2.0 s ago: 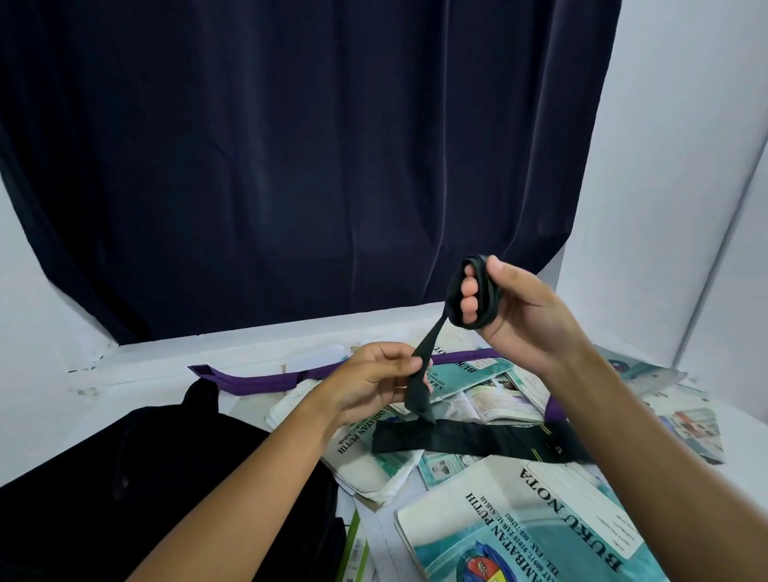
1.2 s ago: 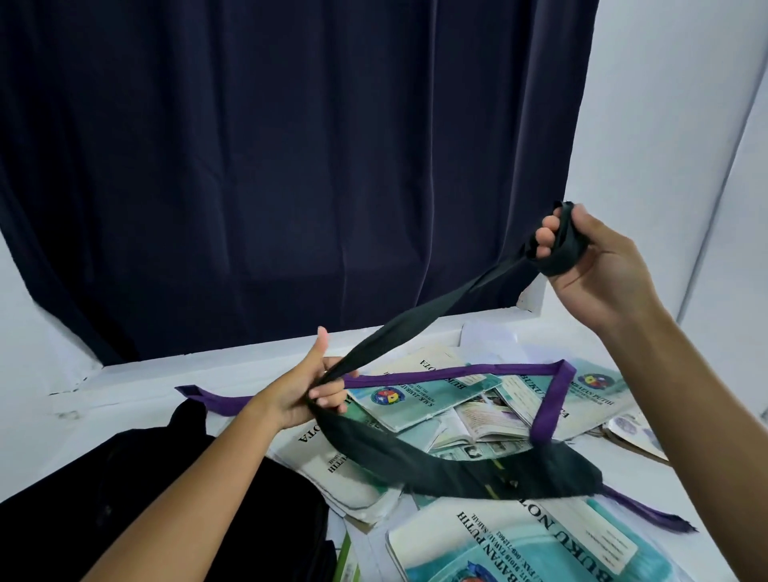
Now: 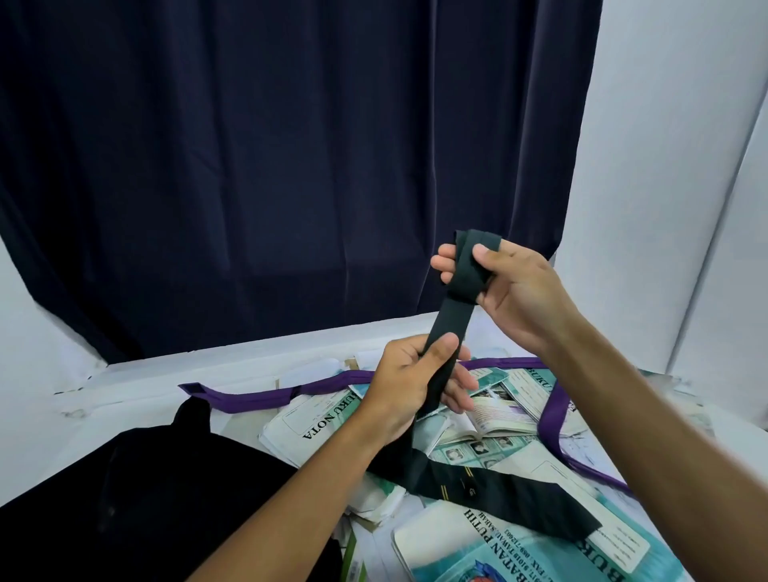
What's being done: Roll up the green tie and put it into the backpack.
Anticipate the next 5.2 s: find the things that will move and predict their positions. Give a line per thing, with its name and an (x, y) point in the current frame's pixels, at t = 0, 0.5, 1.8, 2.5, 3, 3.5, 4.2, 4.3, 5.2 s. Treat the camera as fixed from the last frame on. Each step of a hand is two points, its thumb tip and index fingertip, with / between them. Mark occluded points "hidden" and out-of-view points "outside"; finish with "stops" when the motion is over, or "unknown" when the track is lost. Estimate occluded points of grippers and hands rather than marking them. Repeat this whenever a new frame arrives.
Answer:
dark green tie: (450, 326) (393, 341) (401, 370) (408, 310) (459, 340) (434, 318) (428, 316) (425, 320) (407, 344)
left hand: (456, 337)/(471, 361) (385, 297)/(400, 349) (384, 444)/(378, 437) (301, 383)/(275, 377) (329, 352)/(332, 314) (455, 332)/(439, 321) (391, 349)/(403, 336) (393, 357)/(403, 340) (379, 374)/(383, 378)
right hand: (474, 251)/(451, 244) (446, 346)/(435, 364) (512, 182)/(482, 178) (542, 202)/(519, 195) (489, 237)/(465, 233) (448, 234)/(422, 235) (480, 258)/(467, 260) (477, 256)/(462, 257) (448, 278)/(431, 274)

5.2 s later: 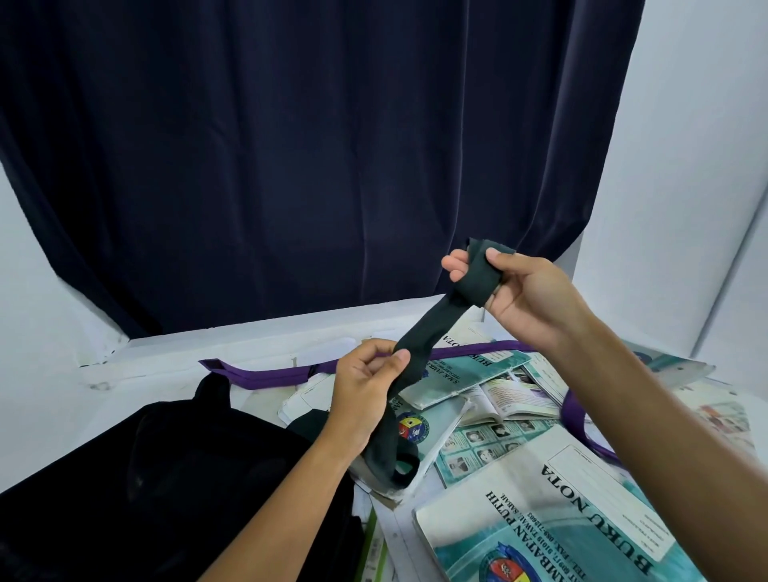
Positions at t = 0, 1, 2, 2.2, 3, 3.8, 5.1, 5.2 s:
dark green tie: (434, 324) (391, 390) (448, 279) (444, 293) (476, 252) (469, 276) (450, 282) (454, 292)
left hand: (404, 354)/(408, 359) (407, 353)/(416, 359) (373, 325)/(383, 310) (369, 306)/(378, 316) (467, 258)/(478, 269) (451, 304)/(460, 318) (453, 289)/(467, 304) (456, 301)/(471, 319)
right hand: (481, 256)/(462, 251) (422, 370)/(448, 385) (540, 212)/(526, 240) (536, 183)/(530, 209) (555, 117)/(536, 134) (501, 172)/(480, 167) (481, 190)/(451, 189) (476, 202)/(453, 197)

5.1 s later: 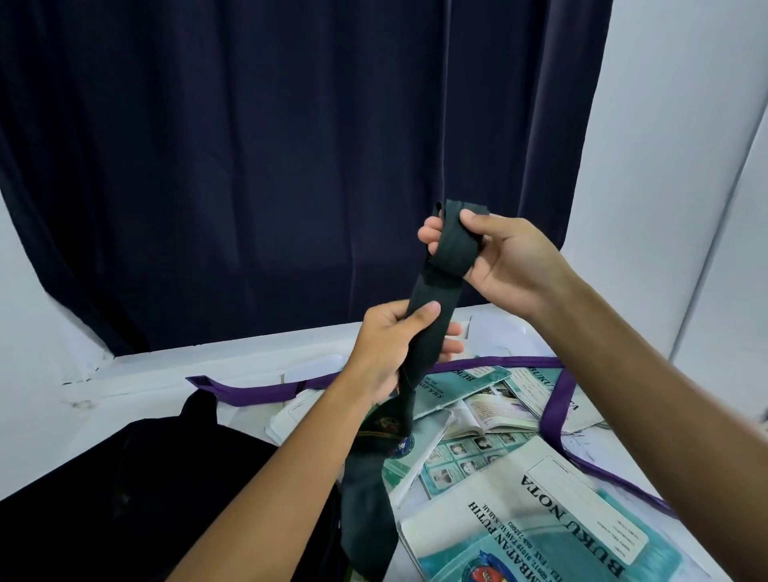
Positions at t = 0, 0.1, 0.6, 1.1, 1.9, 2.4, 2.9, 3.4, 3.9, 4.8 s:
dark green tie: (432, 300) (435, 309) (369, 368) (435, 412) (480, 374) (469, 349) (456, 315) (466, 339) (477, 363) (462, 386)
left hand: (435, 306)/(448, 320) (437, 317)/(451, 333) (377, 342)/(388, 330) (393, 462)/(396, 435) (335, 397)/(348, 392) (483, 387)/(456, 352) (437, 347)/(458, 375) (480, 353)/(484, 355) (476, 390)/(482, 392) (456, 413)/(464, 414)
right hand: (458, 218)/(432, 217) (454, 228)/(434, 224) (410, 378)/(434, 378) (462, 414)/(453, 432) (550, 333)/(521, 340) (485, 297)/(467, 308) (510, 273)/(490, 282) (502, 264)/(478, 274) (489, 299)/(466, 297) (469, 328)/(457, 319)

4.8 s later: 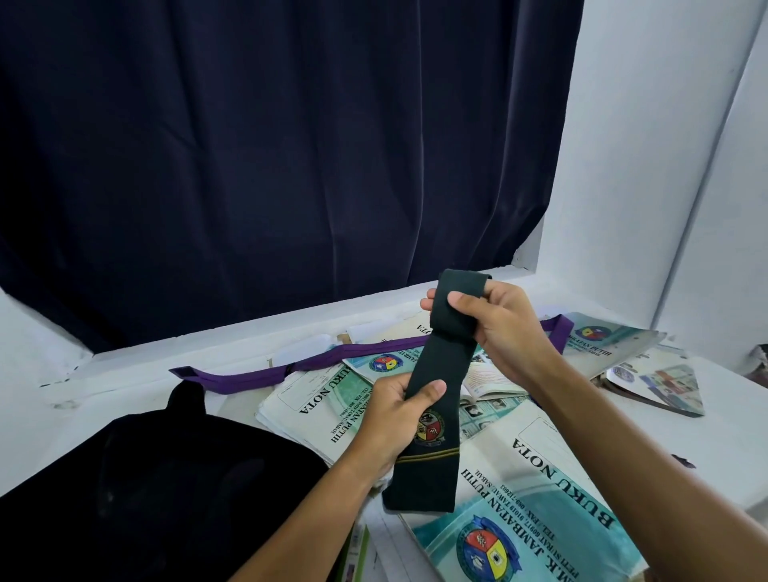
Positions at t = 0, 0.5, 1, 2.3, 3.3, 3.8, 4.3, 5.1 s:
dark green tie: (446, 358) (438, 387) (409, 414) (451, 372) (449, 353) (450, 351) (440, 381) (433, 437)
left hand: (442, 385)/(450, 385) (434, 385)/(433, 353) (403, 338)/(422, 338) (368, 324)/(432, 346) (434, 379)/(408, 340) (380, 314)/(426, 325) (423, 344)/(417, 323) (438, 393)/(440, 397)
right hand: (450, 297)/(437, 288) (441, 314)/(444, 337) (447, 432)/(438, 423) (440, 360)/(418, 360) (438, 321)/(422, 327) (450, 321)/(406, 341) (442, 409)/(415, 390) (424, 427)/(399, 433)

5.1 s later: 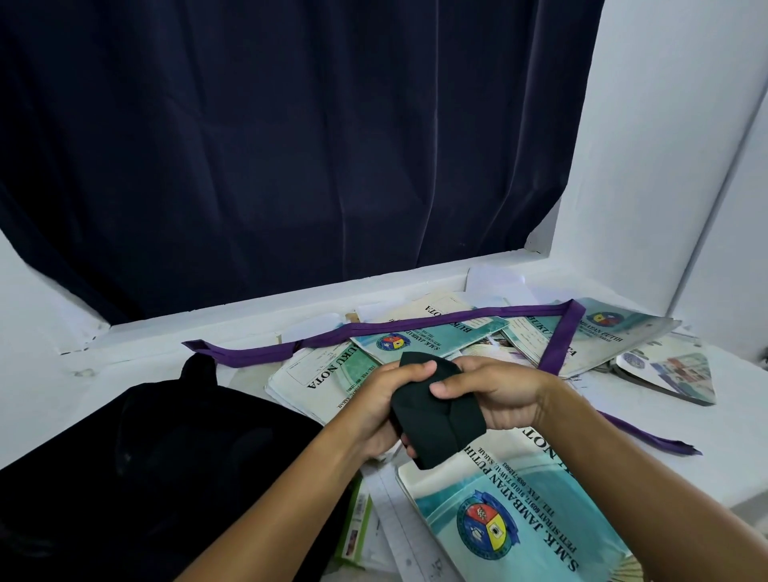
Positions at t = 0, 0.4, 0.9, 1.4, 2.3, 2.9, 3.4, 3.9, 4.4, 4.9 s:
dark green tie: (437, 412) (429, 422) (419, 416) (408, 392) (194, 484) outside outside (104, 524) (99, 536) (88, 536)
black backpack: (162, 474) (162, 474) (162, 474) (162, 474) (162, 474) (162, 474) (182, 549) (172, 549) (180, 547) (183, 536)
left hand: (444, 369)/(446, 374) (433, 377)/(431, 384) (414, 368)/(419, 374) (392, 348)/(399, 352) (195, 463)/(219, 456) outside (14, 573)/(32, 571) (122, 485)/(131, 488) (116, 499)/(110, 519) (124, 483)/(94, 510)
right hand: (428, 401)/(404, 407) (413, 400)/(398, 414) (401, 389)/(399, 386) (395, 364)/(411, 354) (216, 456)/(220, 457) outside/(25, 517) (65, 488)/(62, 488) (54, 471)/(52, 464) (74, 479)/(73, 469) (50, 480)/(80, 471)

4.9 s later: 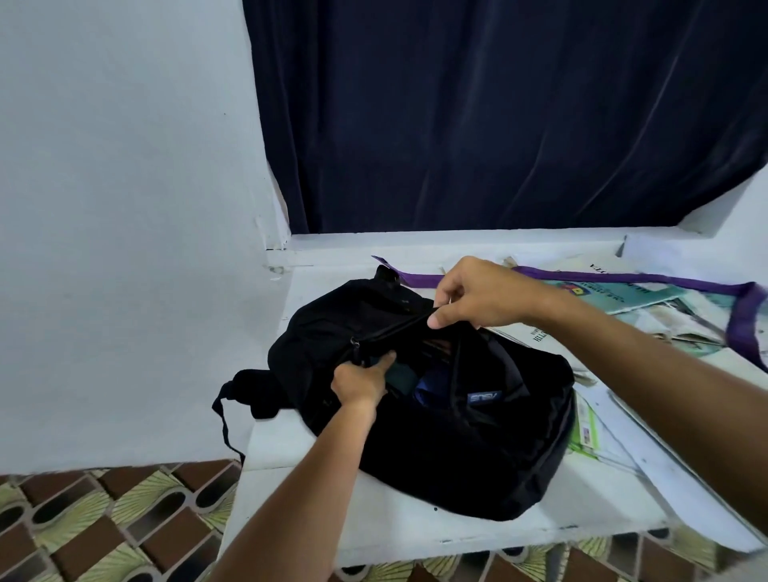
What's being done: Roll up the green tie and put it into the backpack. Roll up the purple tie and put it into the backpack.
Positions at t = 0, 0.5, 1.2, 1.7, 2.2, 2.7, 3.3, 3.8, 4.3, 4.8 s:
purple tie: (636, 278) (636, 278) (636, 278) (636, 278) (636, 278) (638, 245) (628, 268) (650, 242) (675, 262) (715, 261)
left hand: (397, 350)/(378, 365) (406, 358)/(378, 357) (319, 350)/(368, 364) (303, 353)/(328, 366) (379, 267)/(381, 292) (470, 259)/(469, 270) (572, 251)/(564, 263) (544, 215)/(528, 249) (574, 221)/(568, 244) (591, 205)/(563, 244)
right hand: (425, 322)/(442, 322) (418, 321)/(437, 325) (410, 327)/(432, 328) (404, 353)/(428, 349) (394, 413)/(393, 407) (532, 261)/(529, 263) (572, 282)/(590, 281) (637, 267)/(638, 277) (696, 267)/(689, 278) outside

